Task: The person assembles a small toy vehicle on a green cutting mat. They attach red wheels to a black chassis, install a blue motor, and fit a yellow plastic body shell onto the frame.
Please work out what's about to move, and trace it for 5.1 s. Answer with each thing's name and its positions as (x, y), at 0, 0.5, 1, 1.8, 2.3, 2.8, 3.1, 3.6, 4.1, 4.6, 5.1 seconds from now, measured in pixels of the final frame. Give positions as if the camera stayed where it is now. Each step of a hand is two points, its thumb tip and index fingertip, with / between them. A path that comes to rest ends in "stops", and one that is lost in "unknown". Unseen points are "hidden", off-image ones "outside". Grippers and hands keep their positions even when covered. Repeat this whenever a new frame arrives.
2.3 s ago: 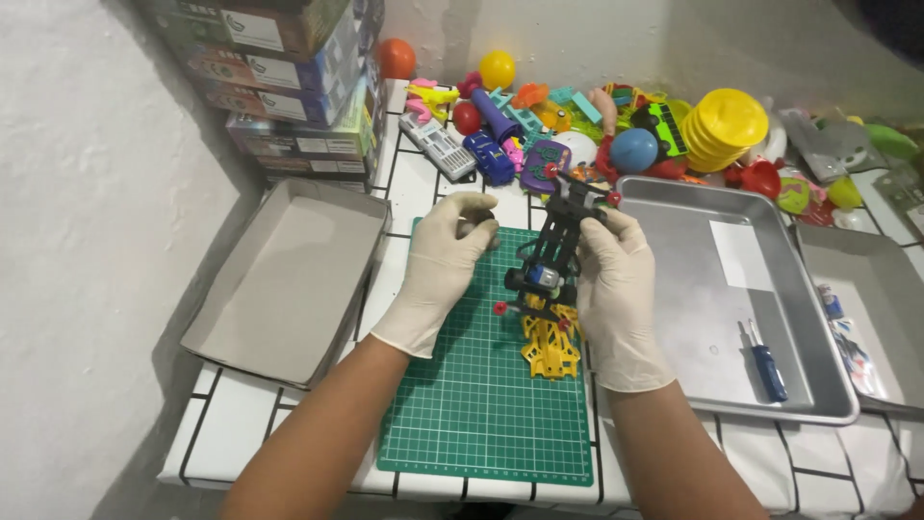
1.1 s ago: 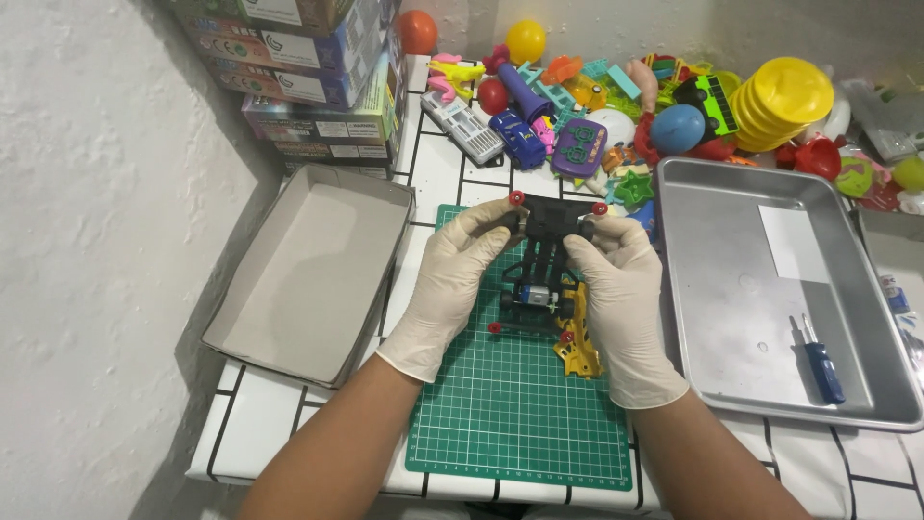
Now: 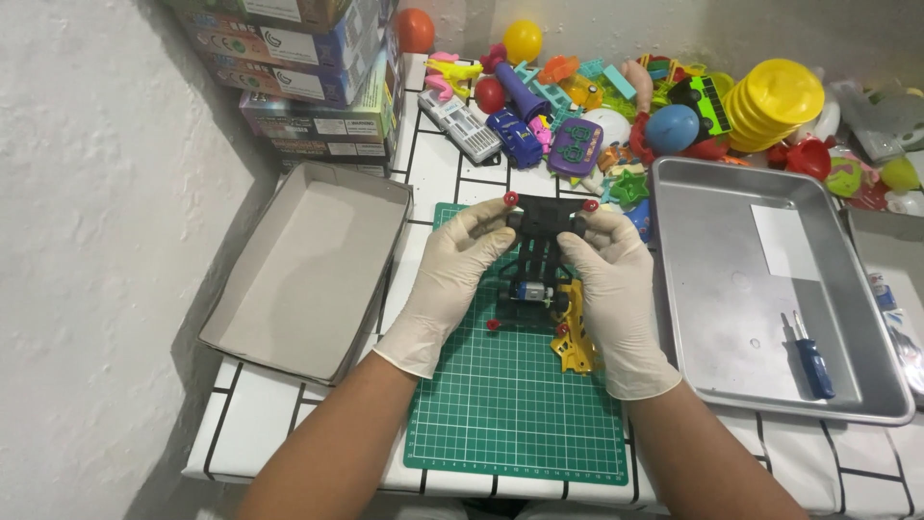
black toy car chassis: (539, 261) (530, 245) (527, 256) (508, 263) (520, 272) (526, 273) (521, 276) (491, 245) (482, 278) (487, 286) (506, 314)
small black wheel: (514, 220) (504, 206) (511, 213) (518, 215) (524, 224) (525, 227) (521, 226) (472, 195) (453, 234) hidden hidden
left hand: (517, 232)/(508, 202) (530, 247)/(524, 230) (534, 255)/(522, 243) (526, 254)/(522, 248) (544, 273)/(532, 260) (543, 273)/(534, 260) (545, 277)/(535, 265) (493, 228)/(484, 225) (474, 267)/(462, 269) (473, 276)/(460, 285) (587, 352)/(576, 262)
right hand: (555, 232)/(576, 212) (573, 226)/(591, 212) (546, 249)/(555, 206) (548, 241)/(557, 202) (541, 251)/(552, 213) (547, 248)/(550, 214) (546, 249)/(546, 215) (584, 227)/(586, 198) (598, 255)/(594, 237) (587, 376)/(575, 258) (615, 312)/(604, 280)

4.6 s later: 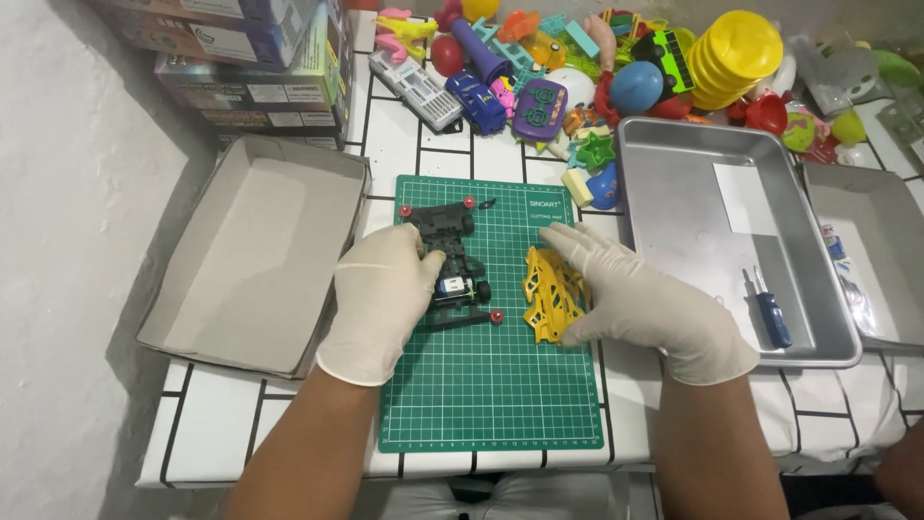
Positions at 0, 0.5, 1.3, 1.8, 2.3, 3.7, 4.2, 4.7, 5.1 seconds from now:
black toy car chassis: (449, 266) (464, 305) stops
yellow car body shell: (550, 295) (544, 288) (527, 217) (538, 193) (466, 179) (493, 178) (504, 190) (517, 209) (527, 211)
small yellow spoiler: (576, 279) (576, 276) (578, 206) (567, 223) (540, 213) (517, 234) (514, 234) (521, 233) (522, 241)
left hand: (438, 254)/(425, 264) (559, 323)/(544, 232) (542, 258)/(521, 158) (516, 237)/(438, 135) (478, 196)/(472, 181) (491, 217)/(492, 190) (503, 221)/(502, 201) (514, 233)/(512, 208) (526, 251)/(517, 210)
right hand: (560, 348)/(543, 228) (585, 281)/(573, 249) (562, 226)/(561, 206) (552, 233)/(553, 214) (531, 229)/(552, 185) (513, 244)/(522, 227) (515, 240)/(527, 228) (524, 238)/(537, 221) (515, 242)/(547, 170)

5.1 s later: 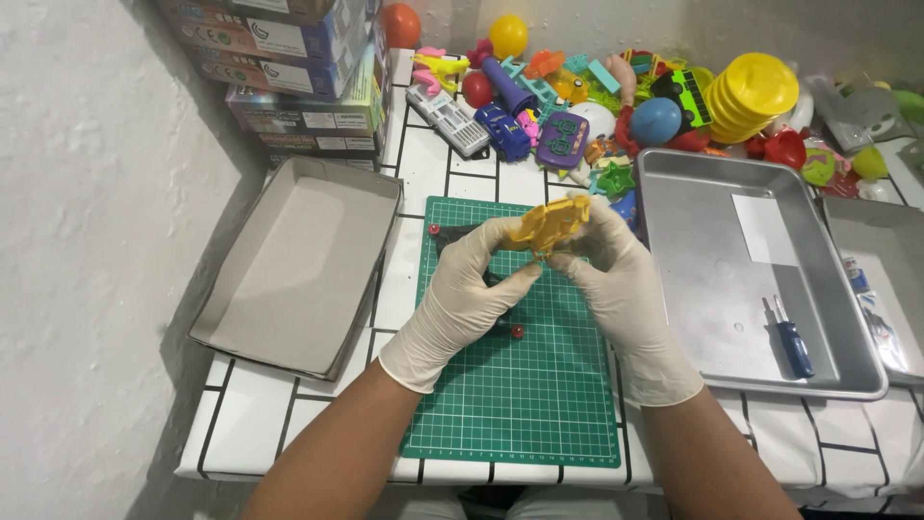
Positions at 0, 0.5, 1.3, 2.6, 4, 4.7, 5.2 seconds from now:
black toy car chassis: (488, 277) (488, 277) (488, 277) (478, 288) (499, 241) (491, 248) (488, 250)
yellow car body shell: (550, 225) (546, 229) (531, 201) (533, 238) (538, 222) (510, 233) (506, 237)
small yellow spoiler: (544, 256) (548, 259) (549, 251) (544, 289) (539, 277) (525, 289) (521, 291)
left hand: (548, 265)/(540, 227) (539, 261)/(534, 224) (533, 257)/(511, 194) (463, 261)/(438, 264) (498, 232)/(502, 210) (483, 230)/(500, 200) (494, 235)/(506, 194)
right hand: (537, 258)/(568, 193) (534, 266)/(546, 238) (530, 258)/(548, 212) (536, 257)/(524, 246) (535, 249)/(535, 218) (515, 268)/(539, 224) (509, 267)/(533, 228)

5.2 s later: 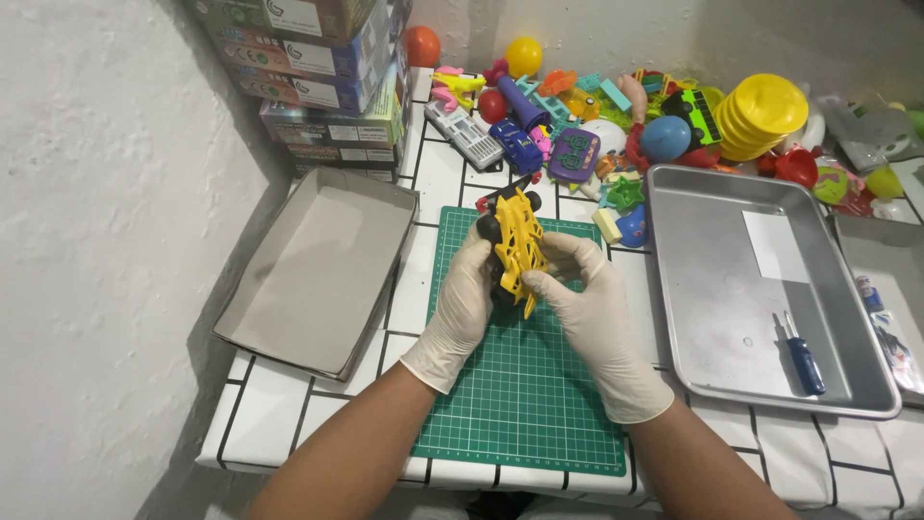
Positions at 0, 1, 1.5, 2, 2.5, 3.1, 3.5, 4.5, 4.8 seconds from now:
black toy car chassis: (501, 251) (491, 258) (495, 259) (482, 242) (464, 190) (483, 224) (486, 234) (491, 243) (490, 244)
yellow car body shell: (518, 246) (498, 240) (495, 239) (482, 228) (463, 178) (481, 207) (491, 218) (495, 226) (495, 226)
small yellow spoiler: (531, 298) (520, 274) (514, 275) (501, 262) (486, 198) (499, 224) (505, 231) (513, 236) (512, 238)
small black body clip: hidden hidden hidden (523, 227) (508, 243) (504, 257) (507, 258) (499, 258) (498, 258)
small black wheel: (488, 228) (463, 220) (463, 219) (447, 214) (422, 172) (443, 201) (452, 210) (452, 220) (452, 220)
left hand: (506, 243)/(519, 205) (503, 231)/(501, 223) (522, 245)/(505, 225) (500, 232)/(483, 216) (477, 167)/(463, 160) (490, 199)/(484, 197) (501, 206)/(494, 208) (499, 213)/(489, 221) (499, 212)/(488, 220)
right hand: (520, 274)/(545, 238) (522, 278)/(521, 255) (527, 283)/(516, 258) (535, 242)/(528, 218) (518, 247)/(521, 244) (502, 255)/(508, 259) (507, 257)/(514, 259) (508, 256)/(500, 258) (509, 255)/(498, 259)

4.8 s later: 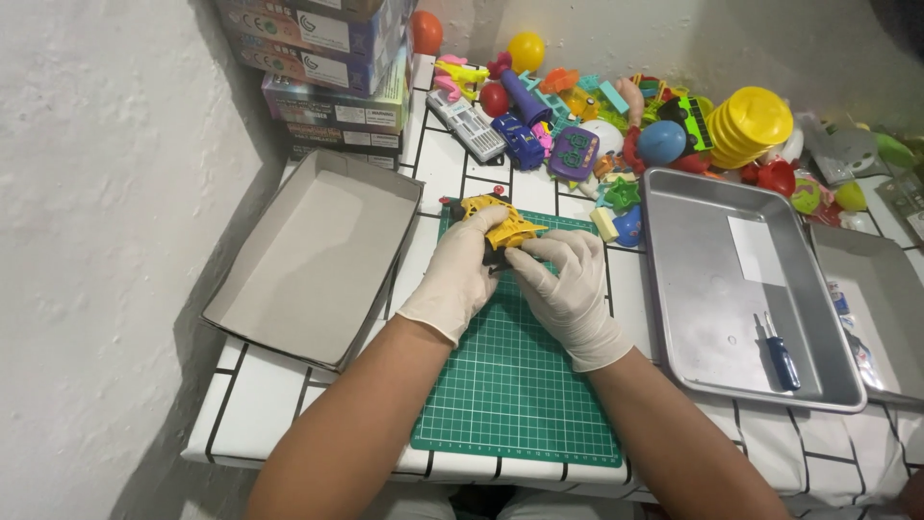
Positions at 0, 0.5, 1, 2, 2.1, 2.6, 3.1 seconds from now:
black toy car chassis: (494, 238) (500, 230) (552, 291) (413, 272) (386, 260) (365, 265) (396, 287)
yellow car body shell: (500, 221) (504, 217) (555, 274) (414, 254) (386, 247) (361, 250) (396, 272)
small yellow spoiler: (515, 234) (516, 235) (554, 315) (416, 288) (388, 284) (357, 276) (390, 302)
small black body clip: (505, 253) (518, 254) (549, 331) (410, 311) (383, 305) (385, 315) (388, 323)
gray cardboard box tray: (315, 257) (315, 257) (315, 257) (358, 289) (361, 291) (365, 281) (397, 301)
small black wheel: (456, 212) (465, 197) (524, 241) (382, 219) (355, 211) (341, 226) (372, 242)
left hand: (507, 207)/(491, 215) (522, 207)/(504, 199) (584, 288)/(551, 248) (357, 323)/(370, 259) (323, 336)/(352, 254) (323, 289)/(332, 269) (317, 312)/(321, 288)
right hand: (515, 250)/(508, 253) (550, 269)/(586, 219) (534, 354)/(581, 277) (397, 334)/(448, 262) (369, 323)/(424, 250) (350, 322)/(386, 263) (470, 335)/(465, 277)

